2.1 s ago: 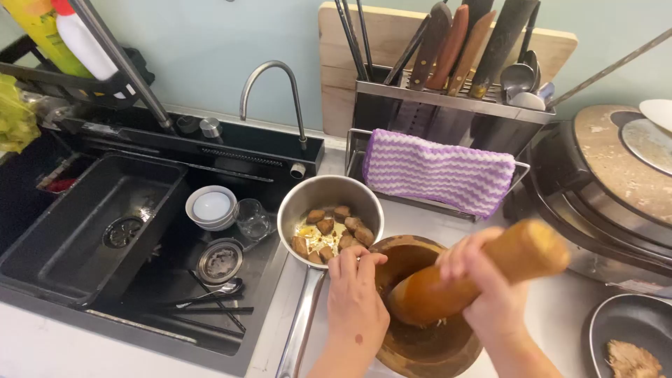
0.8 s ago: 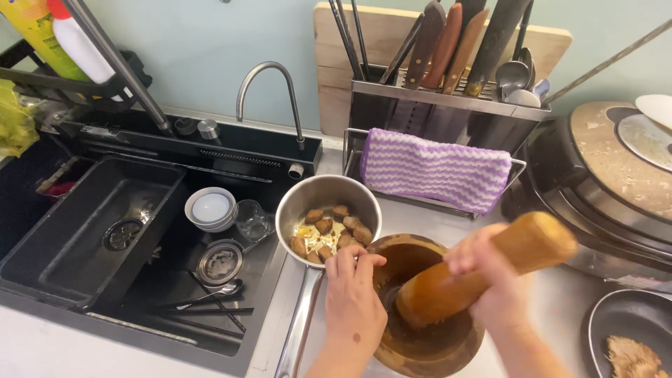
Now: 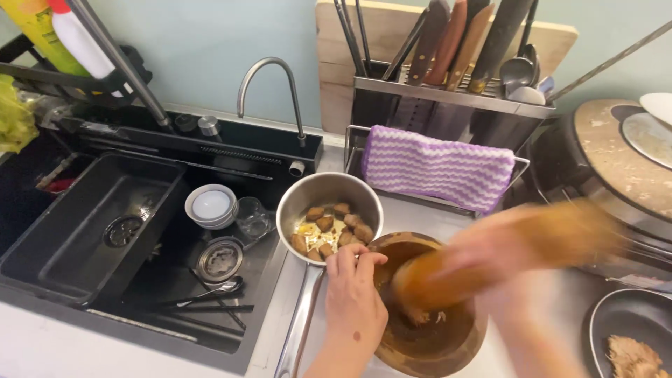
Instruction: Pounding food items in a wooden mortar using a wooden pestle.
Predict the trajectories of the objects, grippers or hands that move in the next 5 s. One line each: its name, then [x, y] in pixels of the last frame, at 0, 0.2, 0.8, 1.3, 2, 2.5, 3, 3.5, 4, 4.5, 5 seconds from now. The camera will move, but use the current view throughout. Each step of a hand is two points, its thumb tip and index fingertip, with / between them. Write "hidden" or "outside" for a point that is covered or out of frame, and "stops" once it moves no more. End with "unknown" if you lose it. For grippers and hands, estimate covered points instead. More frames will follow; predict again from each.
wooden pestle: [504, 255] [499, 245] [551, 224] [564, 254] [532, 269] [570, 252] [572, 246] [577, 267] [599, 251] [608, 254] [480, 256]
light brown piece of cooked meat: [418, 315] [418, 315] [418, 315] [418, 315] [418, 315] [418, 315] [418, 315] [418, 315] [429, 305] [418, 298] [410, 297]
left hand: [367, 287]/[380, 259] [368, 288]/[380, 260] [367, 285]/[380, 259] [368, 283]/[384, 258] [367, 284]/[382, 261] [366, 284]/[380, 262] [369, 284]/[384, 260] [370, 288]/[384, 264] [428, 319]/[401, 286] [405, 286]/[398, 265] [367, 281]/[377, 251]
right hand: [528, 228]/[521, 234] [494, 223]/[496, 222] [585, 196]/[565, 209] [656, 235]/[612, 251] [519, 253]/[520, 246] [593, 222]/[579, 231] [491, 241]/[497, 238] [611, 264]/[584, 258] [647, 228]/[619, 242] [614, 220]/[624, 218] [476, 236]/[478, 230]

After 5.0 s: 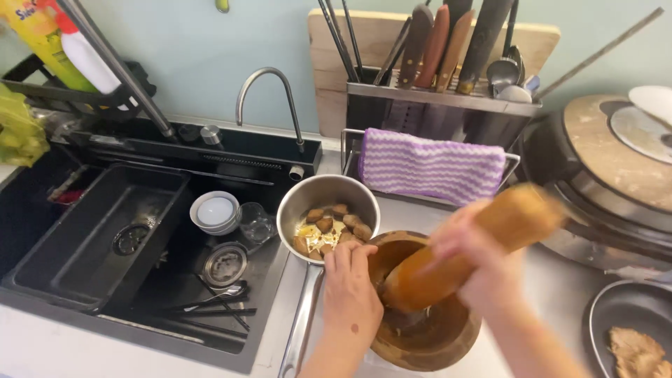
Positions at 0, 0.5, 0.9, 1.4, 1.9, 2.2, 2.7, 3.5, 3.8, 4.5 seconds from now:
wooden pestle: [469, 251] [498, 224] [475, 227] [520, 228] [522, 226] [491, 238] [514, 220] [507, 233] [460, 271] [532, 231]
light brown piece of cooked meat: [404, 295] [382, 291] stops
right hand: [465, 232]/[468, 226] [495, 213]/[499, 214] [470, 212]/[475, 207] [546, 194]/[540, 219] [554, 200]/[548, 219] [502, 210]/[497, 227] [527, 194]/[519, 209] [510, 207]/[510, 226] [451, 257]/[455, 258] [556, 208]/[546, 213]

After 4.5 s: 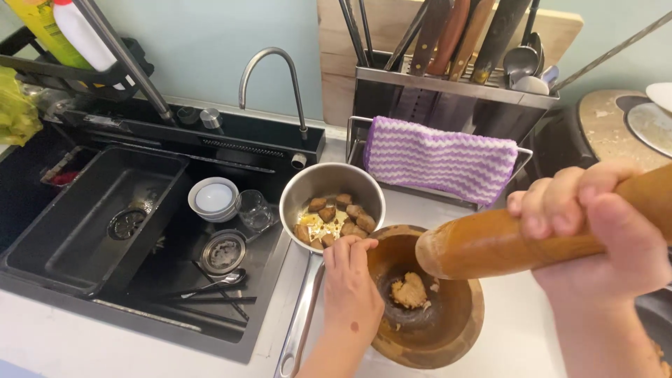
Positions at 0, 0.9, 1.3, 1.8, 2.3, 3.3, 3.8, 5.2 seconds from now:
wooden pestle: [554, 231] [540, 223] [543, 222] [548, 229] [515, 249] [474, 249] [490, 237] [556, 242]
left hand: [364, 279]/[371, 243] [362, 278]/[370, 245] [361, 280]/[370, 243] [362, 279]/[369, 245] [361, 279]/[370, 246] [361, 278]/[370, 247] [360, 278]/[369, 246] [362, 280]/[371, 259]
right hand: [584, 208]/[570, 213] [591, 194]/[576, 213] [593, 193]/[577, 212] [605, 208]/[584, 229] [506, 221]/[508, 231] [471, 220]/[475, 218] [492, 211]/[489, 212] [570, 215]/[566, 237]

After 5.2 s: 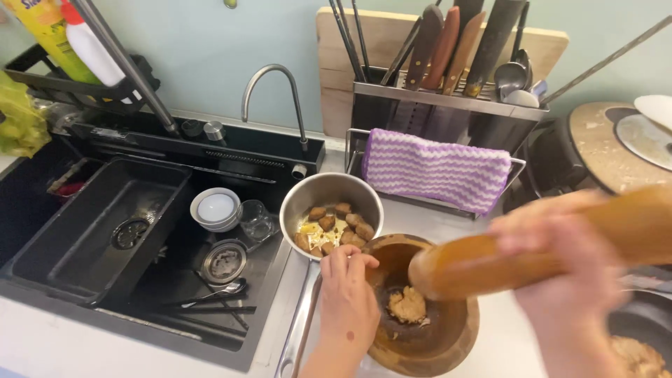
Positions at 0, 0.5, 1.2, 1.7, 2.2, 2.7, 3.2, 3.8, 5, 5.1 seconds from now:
wooden pestle: [546, 246] [571, 247] [589, 269] [486, 253] [513, 242] [546, 239] [541, 234] [468, 269] [534, 256] [487, 270]
left hand: [361, 286]/[370, 265] [408, 324]/[396, 294] [392, 296]/[391, 271] [368, 286]/[375, 243] [362, 285]/[370, 243] [364, 290]/[374, 246] [364, 288]/[375, 248] stops
right hand: [558, 219]/[556, 241] [592, 232]/[581, 249] [635, 246]/[623, 266] [481, 229]/[481, 231] [518, 220]/[514, 229] [601, 199]/[578, 224] [574, 200]/[557, 224] [454, 255]/[460, 255] [603, 231]/[575, 249] [476, 253]/[475, 258]

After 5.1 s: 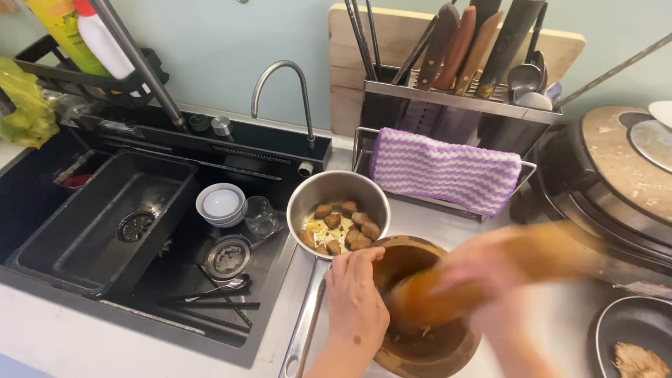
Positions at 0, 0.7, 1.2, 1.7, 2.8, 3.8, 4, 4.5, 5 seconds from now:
wooden pestle: [494, 275] [542, 250] [532, 256] [489, 274] [546, 267] [543, 273] [478, 283] [480, 266] [504, 256]
right hand: [483, 258]/[481, 263] [576, 221]/[557, 244] [569, 227]/[549, 250] [487, 253]/[488, 260] [580, 244]/[565, 263] [598, 265]/[577, 276] [466, 268]/[470, 265] [481, 243]/[482, 243] [512, 226]/[507, 241]

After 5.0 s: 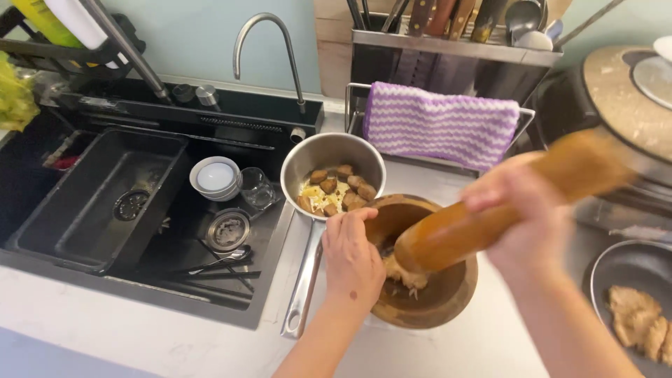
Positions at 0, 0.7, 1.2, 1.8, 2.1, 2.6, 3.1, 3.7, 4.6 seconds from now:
wooden pestle: [506, 205] [486, 221] [479, 233] [594, 226] [600, 222] [470, 224] [490, 208] [556, 198] [540, 209]
light brown piece of cooked meat: [404, 273] [404, 273] [404, 273] [430, 269] [412, 258] [407, 259] stops
left hand: [364, 246]/[372, 214] [362, 250]/[371, 215] [381, 255]/[389, 226] [410, 275]/[399, 266] [387, 256]/[392, 243] [373, 240]/[387, 214] [367, 240]/[379, 209] [368, 244]/[379, 208] [364, 242]/[374, 205]
right hand: [515, 173]/[509, 190] [502, 191]/[497, 204] [451, 222]/[466, 215] [654, 200]/[633, 215] [657, 199]/[640, 221] [467, 200]/[472, 199] [487, 182]/[485, 185] [599, 167]/[581, 189] [602, 174]/[578, 196]

